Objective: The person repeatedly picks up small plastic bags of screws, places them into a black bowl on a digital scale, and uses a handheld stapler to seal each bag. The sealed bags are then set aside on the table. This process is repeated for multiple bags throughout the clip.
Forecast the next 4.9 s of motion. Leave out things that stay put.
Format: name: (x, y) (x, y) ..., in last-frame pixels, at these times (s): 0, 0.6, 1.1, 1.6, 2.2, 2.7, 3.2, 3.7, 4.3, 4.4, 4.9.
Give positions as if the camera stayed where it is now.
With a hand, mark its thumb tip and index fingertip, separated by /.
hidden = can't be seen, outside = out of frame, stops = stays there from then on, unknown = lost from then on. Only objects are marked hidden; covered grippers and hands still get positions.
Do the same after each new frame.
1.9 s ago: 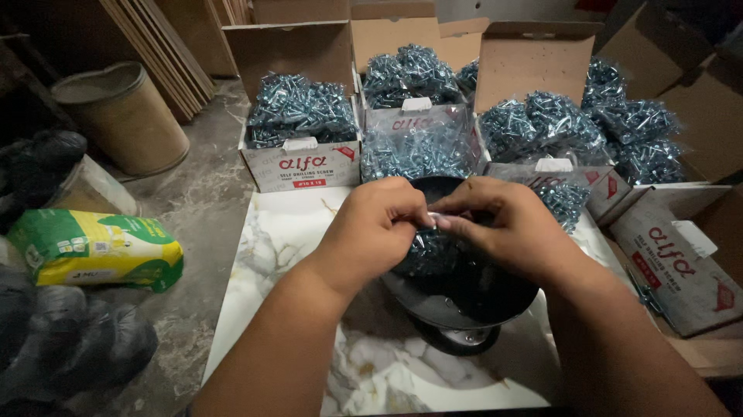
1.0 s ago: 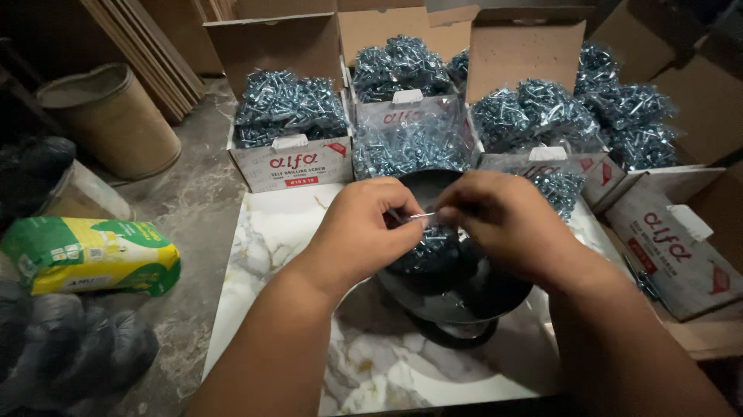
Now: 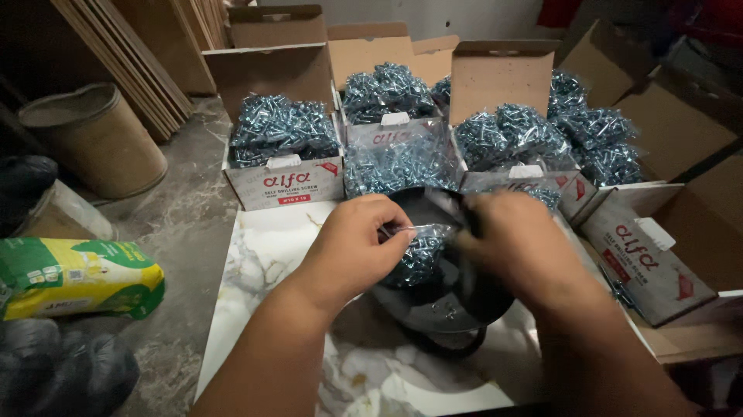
small clear bag of screws: (417, 255) (412, 255) (411, 259) (409, 261) (413, 254) (407, 249) (426, 232) (256, 199) (265, 216) (265, 215) (258, 229)
metal stapler with green tips: (467, 220) (415, 202) (406, 208) (405, 211) (414, 211) (424, 213) (540, 146) (503, 169) (465, 206) (450, 237) (464, 247)
left hand: (406, 230)/(408, 234) (409, 233)/(403, 236) (404, 231)/(404, 234) (401, 236)/(399, 238) (429, 245)/(415, 234) (438, 253)/(417, 239) (424, 264)/(421, 216) (264, 204)/(222, 169) (283, 221)/(236, 199) (276, 218)/(237, 208) (437, 247)/(408, 206)
right hand: (457, 234)/(472, 218) (449, 223)/(440, 203) (434, 231)/(427, 204) (430, 231)/(431, 213) (430, 229)/(428, 219) (433, 234)/(430, 216) (511, 157)/(527, 143) (488, 169)/(505, 148) (459, 218)/(448, 185) (444, 249)/(436, 213) (449, 260)/(459, 249)

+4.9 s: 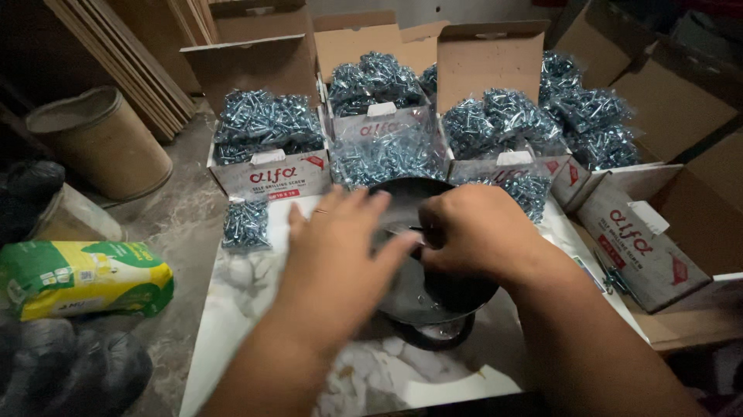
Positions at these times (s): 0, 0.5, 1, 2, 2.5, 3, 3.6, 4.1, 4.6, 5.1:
small clear bag of screws: (525, 193) (525, 193) (516, 195) (400, 234) (387, 243) (389, 244) (385, 246) (382, 248) (381, 245) (392, 245)
metal stapler with green tips: (412, 235) (405, 250) stops
left hand: (413, 237)/(386, 197) (363, 186)/(363, 176) (330, 178)/(336, 169) (404, 208)/(400, 205) (391, 195)/(402, 206) (403, 209)/(395, 193) (380, 188)/(390, 191) (384, 188)/(393, 197) (375, 186)/(368, 187) (392, 219)/(392, 217)
right hand: (430, 250)/(441, 239) (563, 143)/(569, 118) (538, 165)/(537, 162) (418, 188)/(415, 183) (400, 238)/(404, 193) (404, 218)/(417, 204) (405, 228)/(411, 226) (397, 229)/(396, 227) (414, 223)/(392, 211) (404, 211)/(388, 203)

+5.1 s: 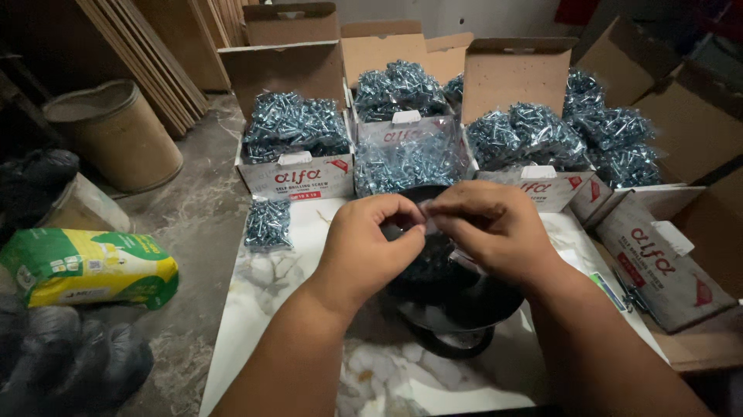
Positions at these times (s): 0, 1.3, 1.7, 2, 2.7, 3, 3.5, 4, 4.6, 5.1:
small clear bag of screws: (428, 253) (420, 260) (423, 258) (418, 258) (421, 256) (416, 257) (414, 254) (411, 258) (418, 258) (421, 250)
metal stapler with green tips: (464, 262) (464, 262) hidden hidden hidden hidden (469, 188) (443, 211) stops
left hand: (425, 226)/(424, 224) (420, 230)/(419, 224) (409, 230)/(421, 235) (411, 228)/(424, 236) (415, 230)/(416, 234) (415, 233)/(416, 236) (416, 230)/(412, 234) (414, 232)/(410, 233) (415, 232)/(411, 234) (440, 251)/(433, 236)
right hand: (438, 219)/(423, 211) (432, 233)/(430, 208) (432, 233)/(430, 222) (433, 237)/(429, 223) (464, 274)/(454, 234) (459, 267)/(466, 256) (466, 219)/(476, 209) (438, 233)/(436, 215) stops

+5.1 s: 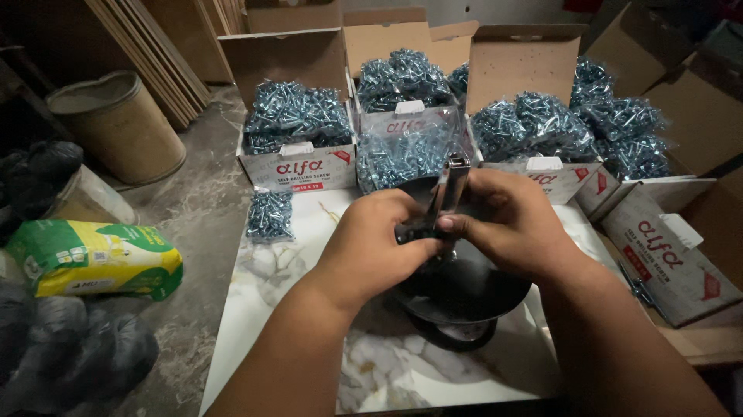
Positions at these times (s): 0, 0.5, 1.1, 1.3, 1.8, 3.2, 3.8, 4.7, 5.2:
small clear bag of screws: (423, 239) (430, 236) (428, 210) (338, 163) (327, 228) (316, 213) stops
small clear bag of screws: (501, 192) (501, 192) (501, 192) hidden hidden (502, 185) (526, 163) (440, 224) (438, 233)
metal stapler with green tips: (448, 202) (453, 204) (550, 129) (484, 161) (455, 183) (439, 283) stops
left hand: (443, 243)/(436, 226) (438, 239)/(430, 222) (446, 243)/(427, 201) (367, 181)/(318, 137) (332, 211)/(311, 177) (345, 199)/(321, 167) (422, 213)/(422, 201) (446, 243)/(431, 209) (431, 201)/(439, 204)
right hand: (439, 223)/(437, 204) (434, 225)/(445, 213) (513, 149)/(534, 125) (461, 193)/(475, 161) (449, 196)/(450, 165) (527, 178)/(514, 153) (558, 139)/(552, 132) (445, 205)/(456, 203) (443, 211)/(450, 189)

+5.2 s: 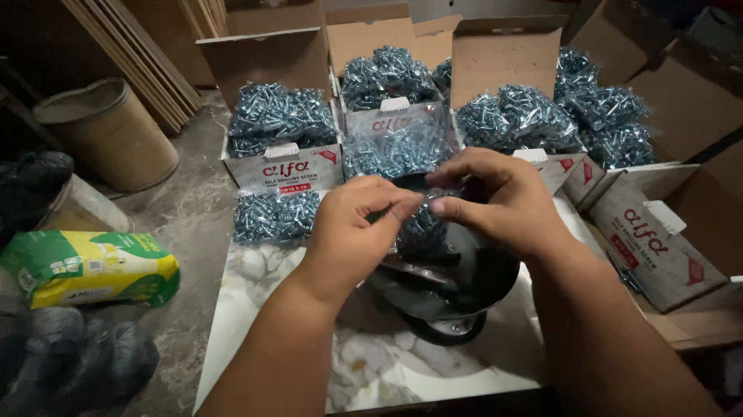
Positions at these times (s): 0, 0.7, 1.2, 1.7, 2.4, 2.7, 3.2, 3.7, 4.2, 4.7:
left hand: (413, 198)/(421, 201) (424, 197)/(426, 201) (416, 186)/(430, 192) (417, 185)/(431, 184) (427, 214)/(408, 192) (413, 212)/(420, 208) (409, 213)/(419, 207) (400, 208)/(418, 211) (410, 210)/(413, 204) (407, 210)/(413, 213)
right hand: (425, 207)/(433, 185) (434, 221)/(443, 178) (438, 211)/(443, 206) (437, 218)/(431, 217) (431, 212)/(423, 210) (423, 220)/(424, 204) (424, 211)/(424, 188) (430, 207)/(424, 202) (429, 213)/(421, 196) (442, 216)/(428, 207)

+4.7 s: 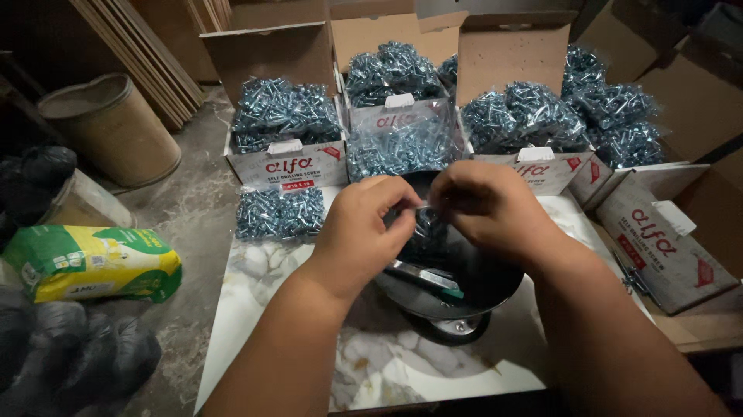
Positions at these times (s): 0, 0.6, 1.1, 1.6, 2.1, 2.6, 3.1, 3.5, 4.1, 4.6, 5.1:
small clear bag of screws: (426, 234) (425, 234) (428, 233) (428, 221) (427, 218) (425, 226) (423, 232) (424, 234) (425, 234) (417, 227) (414, 227)
metal stapler with green tips: (425, 277) (425, 277) (425, 277) (425, 277) (439, 286) (461, 169) (440, 186) (435, 189) (434, 186) (434, 189) (433, 193)
left hand: (410, 207)/(416, 211) (413, 206)/(424, 217) (418, 210)/(424, 207) (410, 207)/(416, 217) (406, 202)/(411, 211) (406, 206)/(408, 212) (408, 209)/(408, 209) (409, 211)/(409, 207) (409, 211)/(411, 209) (430, 231)/(418, 211) (425, 227)/(416, 215)
right hand: (445, 214)/(431, 205) (430, 217)/(426, 207) (432, 218)/(429, 210) (446, 280)/(496, 259) (480, 297)/(489, 283) (462, 195)/(453, 170) (439, 216)/(433, 201) (432, 217)/(427, 205) (429, 211)/(428, 201) (428, 211)/(427, 206) (425, 214)/(430, 214)

